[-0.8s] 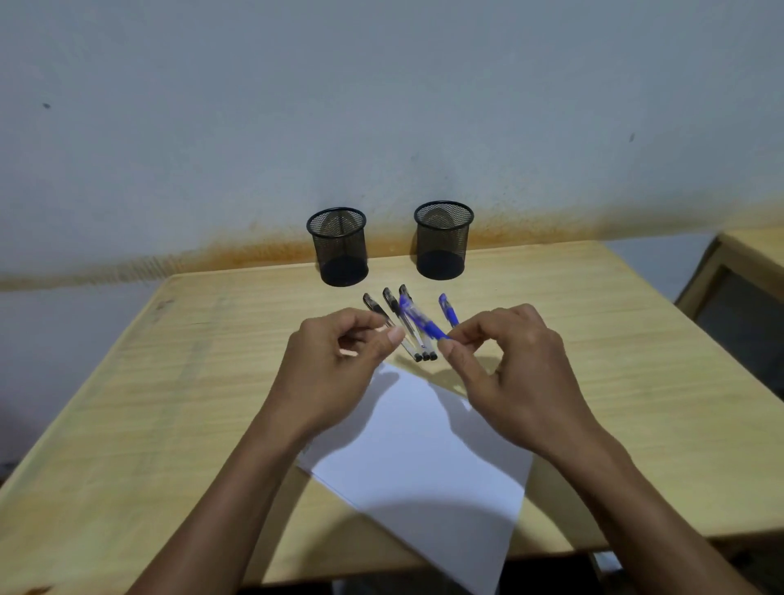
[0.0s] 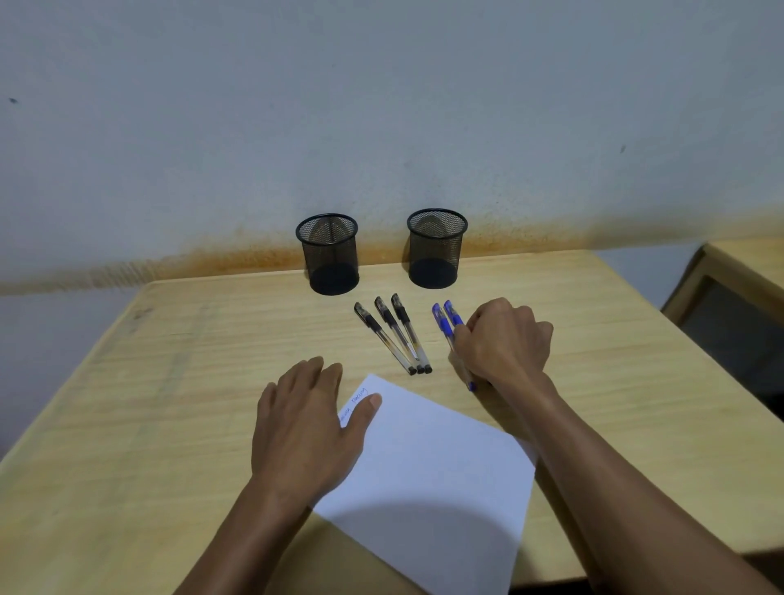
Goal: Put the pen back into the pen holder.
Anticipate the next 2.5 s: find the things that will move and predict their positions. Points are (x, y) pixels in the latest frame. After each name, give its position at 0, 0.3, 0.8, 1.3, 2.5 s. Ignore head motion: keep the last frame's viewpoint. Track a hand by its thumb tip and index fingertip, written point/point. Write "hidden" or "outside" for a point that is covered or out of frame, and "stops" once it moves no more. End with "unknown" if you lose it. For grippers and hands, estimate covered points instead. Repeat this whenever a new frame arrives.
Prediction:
blue pen: (463, 334) (465, 337) (468, 343) (450, 304) (455, 229)
blue pen: (454, 347) (454, 347) (465, 341) (452, 303) (450, 219)
bunch of three black pens: (398, 336) (398, 336) (406, 343) (387, 283) (313, 225)
left hand: (372, 391)/(340, 363) (375, 377)/(335, 398) (419, 329)/(392, 318) (393, 293)/(383, 291) (330, 211)/(319, 210)
right hand: (466, 319)/(476, 327) (464, 313)/(477, 324) (455, 339)/(468, 321) (454, 322)/(464, 315) (433, 206)/(444, 196)

